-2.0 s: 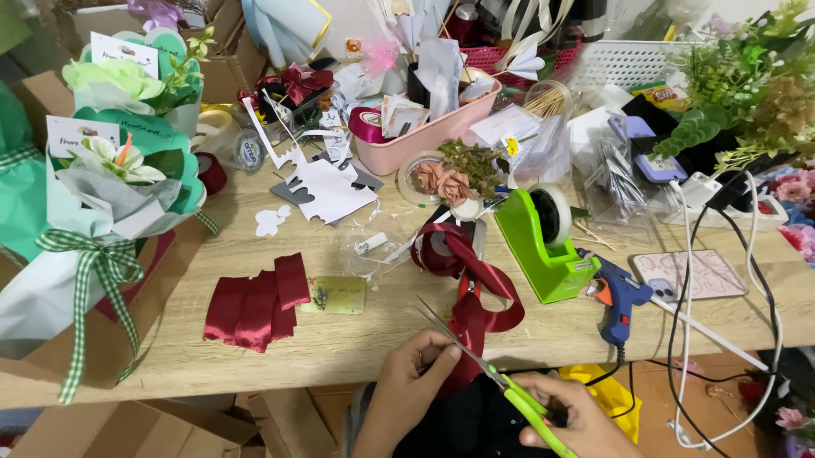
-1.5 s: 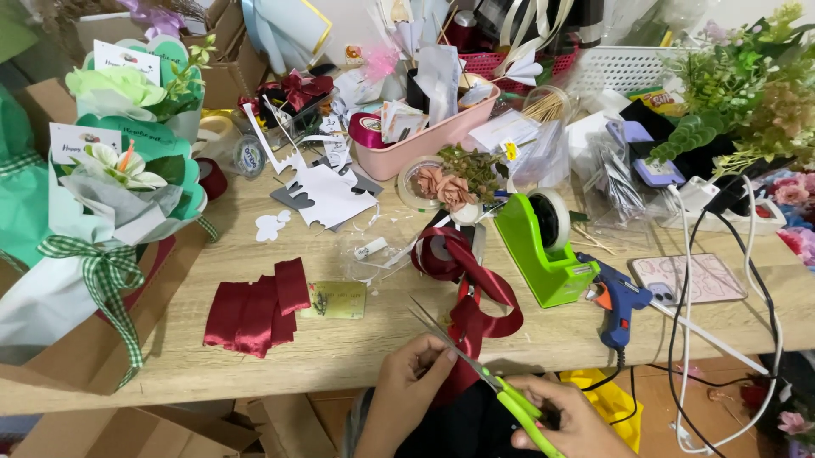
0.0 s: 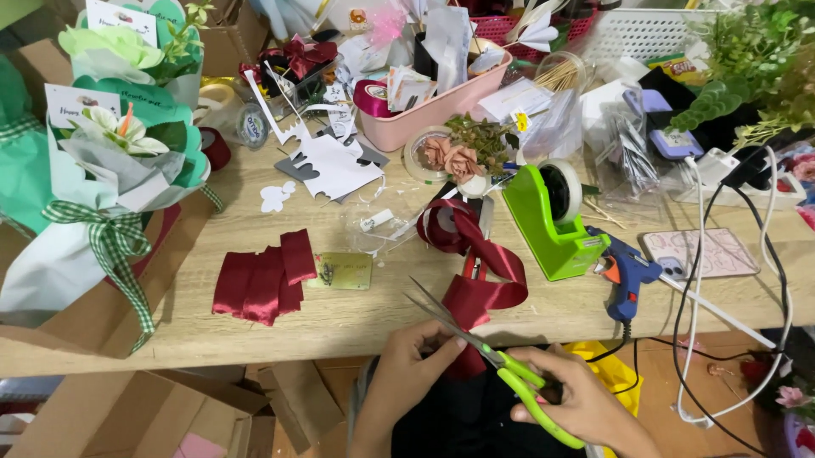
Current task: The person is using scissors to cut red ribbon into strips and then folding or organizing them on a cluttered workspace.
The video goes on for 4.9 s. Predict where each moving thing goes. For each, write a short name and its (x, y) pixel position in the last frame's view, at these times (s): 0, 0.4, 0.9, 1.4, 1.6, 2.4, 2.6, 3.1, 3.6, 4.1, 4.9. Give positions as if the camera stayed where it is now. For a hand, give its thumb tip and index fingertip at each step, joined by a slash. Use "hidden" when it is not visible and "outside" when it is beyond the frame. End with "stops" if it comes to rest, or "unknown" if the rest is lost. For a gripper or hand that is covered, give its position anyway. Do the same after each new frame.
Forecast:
green-handled scissors: (492, 355) (527, 375) (551, 315) (519, 295) (516, 296) (540, 303) stops
yellow-gold plastic card: (341, 270) (341, 270) (341, 270) (341, 270) (351, 273) (346, 248) (328, 216) (239, 212) (448, 349) (516, 379) (482, 353)
dark red ribbon roll with loose tail: (471, 242) (472, 238) (472, 238) (472, 238) (472, 238) (478, 244) (475, 244) (478, 242) (475, 274) (487, 260) (479, 262)
cut red ribbon strip: hidden (455, 362) (290, 262) (301, 263) stops
left hand: (463, 339)/(467, 346) (455, 337)/(459, 348) (281, 242)/(287, 248) (342, 274)/(354, 243) (341, 267)/(350, 241) (361, 245)/(358, 242) (344, 206)/(344, 208) (241, 187)/(237, 192) (464, 317)/(475, 278) (513, 341)/(522, 332) (492, 330)/(503, 314)
right hand: (510, 413)/(506, 355) (537, 426)/(512, 361) (551, 333)/(569, 323) (534, 319)/(547, 296) (528, 345)/(536, 341) (482, 397)/(479, 409) (492, 406)/(514, 407) (557, 362)/(532, 352) (576, 410)/(573, 406) (574, 317)/(571, 307) (522, 357)/(521, 343)

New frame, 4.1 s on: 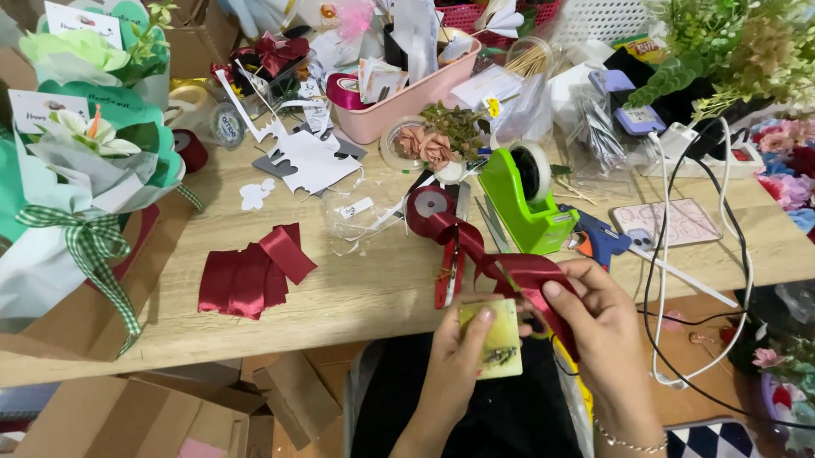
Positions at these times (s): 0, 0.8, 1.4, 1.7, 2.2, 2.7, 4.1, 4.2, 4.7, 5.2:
green-handled scissors: (503, 244) (503, 244) (503, 244) (503, 244) (503, 244) (503, 244) (503, 244) (503, 244) (510, 265) (513, 259)
yellow-gold plastic card: (492, 338) (462, 321) (461, 317) (461, 322) (464, 337) (466, 339) (476, 332) (476, 332) (447, 324) (432, 333)
left hand: (493, 311)/(502, 303) (474, 304)/(484, 289) (471, 298)/(473, 318) (465, 308)/(454, 296) (473, 320)/(477, 292) (472, 317)/(482, 306) (493, 325)/(505, 323) (493, 324)/(506, 322) (461, 317)/(472, 304) (452, 329)/(471, 335)
right hand: (549, 285)/(547, 277) (505, 328)/(503, 315) (496, 340)/(501, 335) (493, 347)/(496, 342) (493, 362)/(501, 362) (494, 363)/(499, 360) (503, 356)/(509, 351) (503, 355)/(509, 352) (539, 308)/(546, 286) (523, 290)/(538, 285)

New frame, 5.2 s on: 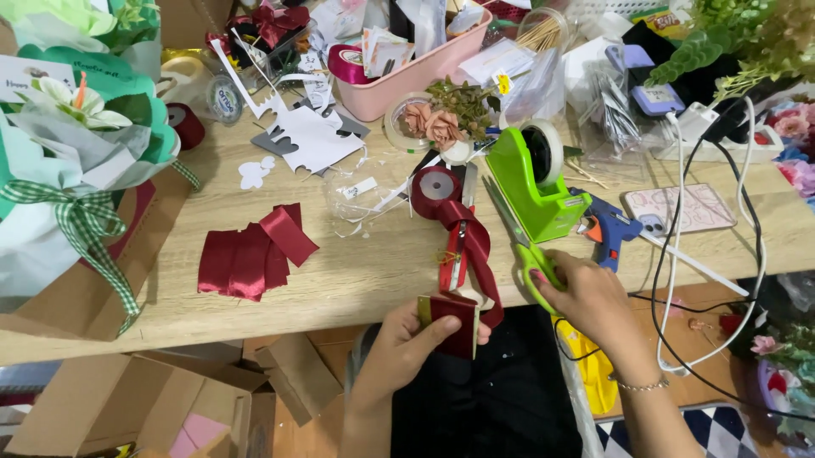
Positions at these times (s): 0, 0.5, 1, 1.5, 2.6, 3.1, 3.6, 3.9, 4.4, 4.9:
green-handled scissors: (526, 247) (577, 376) (563, 388) (533, 360) (521, 365) (520, 369) (510, 373) (512, 379) (519, 360) (516, 256)
yellow-gold plastic card: (443, 323) (411, 322) (435, 333) (454, 337) (463, 346) (461, 350) (457, 356) (464, 360) (471, 363) (481, 348)
cut red ribbon strip: hidden hidden hidden hidden hidden hidden hidden hidden (481, 374) (469, 349)
left hand: (460, 318)/(479, 324) (416, 317)/(436, 297) (445, 334)/(467, 316) (470, 340)/(482, 341) (484, 356)/(483, 365) (482, 363)/(483, 370) (480, 371)/(486, 384) (485, 377)/(484, 390) (487, 378)/(473, 379) (480, 346)/(492, 348)
right hand: (532, 277)/(546, 273) (615, 436)/(561, 392) (637, 422)/(572, 377) (602, 371)/(555, 346) (572, 399)/(527, 362) (599, 379)/(536, 365) (578, 415)/(517, 369) (574, 420)/(524, 372) (567, 406)/(512, 388) (523, 287)/(540, 266)

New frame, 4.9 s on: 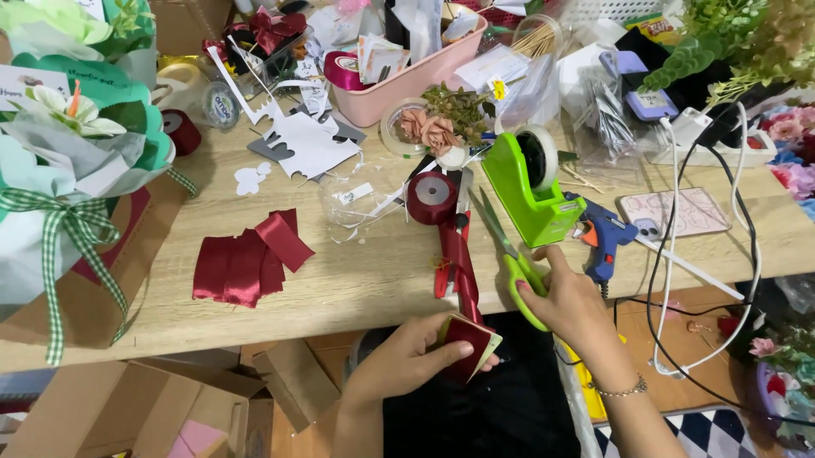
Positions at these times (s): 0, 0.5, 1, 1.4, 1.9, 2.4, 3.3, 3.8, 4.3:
yellow-gold plastic card: (476, 346) (481, 332) (487, 330) (499, 329) (507, 327) (497, 316) (493, 311) (504, 315) (508, 333)
dark red ribbon roll with loose tail: (450, 232) (450, 232) (450, 232) (450, 232) (450, 232) (459, 226) (468, 218) stops
cut red ribbon strip: (465, 347) (463, 338) (471, 333) (315, 244) (283, 229) stops
left hand: (475, 343)/(487, 345) (478, 332)/(497, 321) (468, 333)/(486, 299) (304, 259)/(310, 256) (294, 260)/(275, 241) (504, 316)/(526, 325) (509, 315)/(527, 304) (498, 288)/(503, 303) (507, 311)/(516, 324)
right hand: (519, 286)/(536, 265) (515, 298)/(498, 287) (512, 319)/(508, 316) (539, 319)/(535, 313) (547, 319)/(545, 313) (531, 362)/(531, 357) (516, 347)/(517, 349) (511, 350)/(524, 356) (546, 336)/(538, 313)

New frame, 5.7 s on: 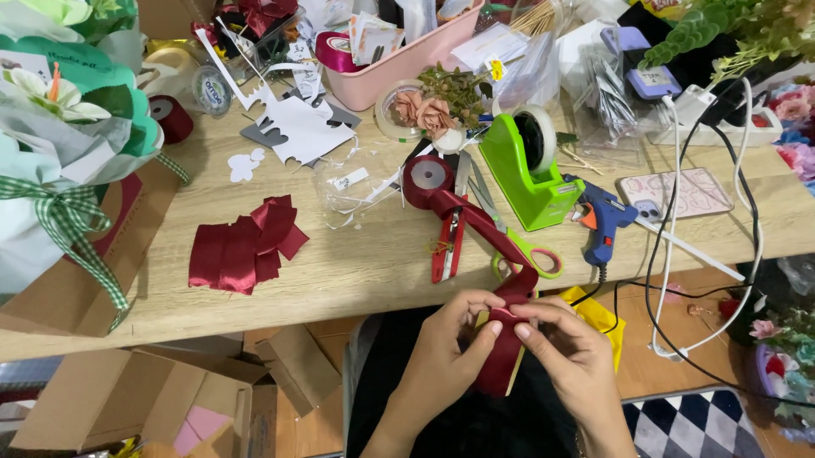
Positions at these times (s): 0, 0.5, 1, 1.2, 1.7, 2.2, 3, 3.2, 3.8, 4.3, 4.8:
green-handled scissors: (508, 234) (508, 234) (508, 234) (508, 234) (508, 234) (506, 236) (614, 327) (596, 357) (555, 342) (523, 329) (519, 331)
yellow-gold plastic card: (499, 352) (495, 354) (493, 357) (495, 357) (494, 350) (477, 344) (438, 323) (439, 331) (447, 339) (446, 349) (451, 353)
left hand: (496, 324)/(502, 308) (499, 334)/(506, 311) (498, 331)/(499, 297) (498, 330)/(500, 300) (497, 330)/(503, 310) (475, 321)/(479, 302) (434, 300)/(440, 275) (436, 304)/(444, 273) (449, 312)/(458, 291) (454, 314)/(448, 306) (460, 319)/(458, 319)
right hand: (519, 330)/(514, 312) (516, 330)/(510, 311) (516, 330)/(510, 306) (517, 330)/(511, 305) (518, 331)/(513, 300) (518, 281)/(522, 235) (639, 386)/(584, 336) (680, 398)/(583, 375) (619, 383)/(560, 337) (590, 371)/(532, 350) (586, 362)/(524, 356)

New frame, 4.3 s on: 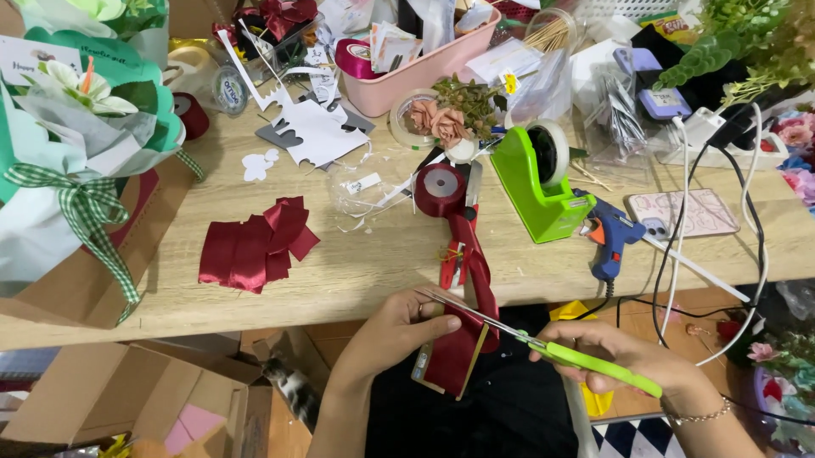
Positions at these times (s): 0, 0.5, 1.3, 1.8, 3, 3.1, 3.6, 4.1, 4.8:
green-handled scissors: (530, 340) (526, 342) (518, 344) (516, 349) (517, 340) (536, 306) (521, 249) (509, 242) (509, 242)
yellow-gold plastic card: (450, 356) (454, 360) (461, 369) (464, 375) (478, 385) (465, 374) (478, 365) (489, 351) (512, 352)
cut red ribbon strip: hidden hidden hidden hidden (480, 377) (468, 365) (461, 354) (465, 345) (323, 250)
left hand: (459, 322)/(453, 314) (464, 328)/(463, 328) (472, 335)/(428, 342) (479, 339)/(431, 345) (491, 347)/(463, 338) (476, 336)/(484, 326) (459, 321)/(475, 313) (461, 314)/(481, 308) (319, 239)/(324, 225)
right hand: (593, 384)/(534, 362) (590, 375)/(526, 367) (583, 386)/(520, 375) (568, 397)/(521, 379) (577, 386)/(525, 368) (571, 355)/(528, 338) (524, 283)/(547, 264) (501, 325)/(485, 294) (530, 321)/(525, 306)

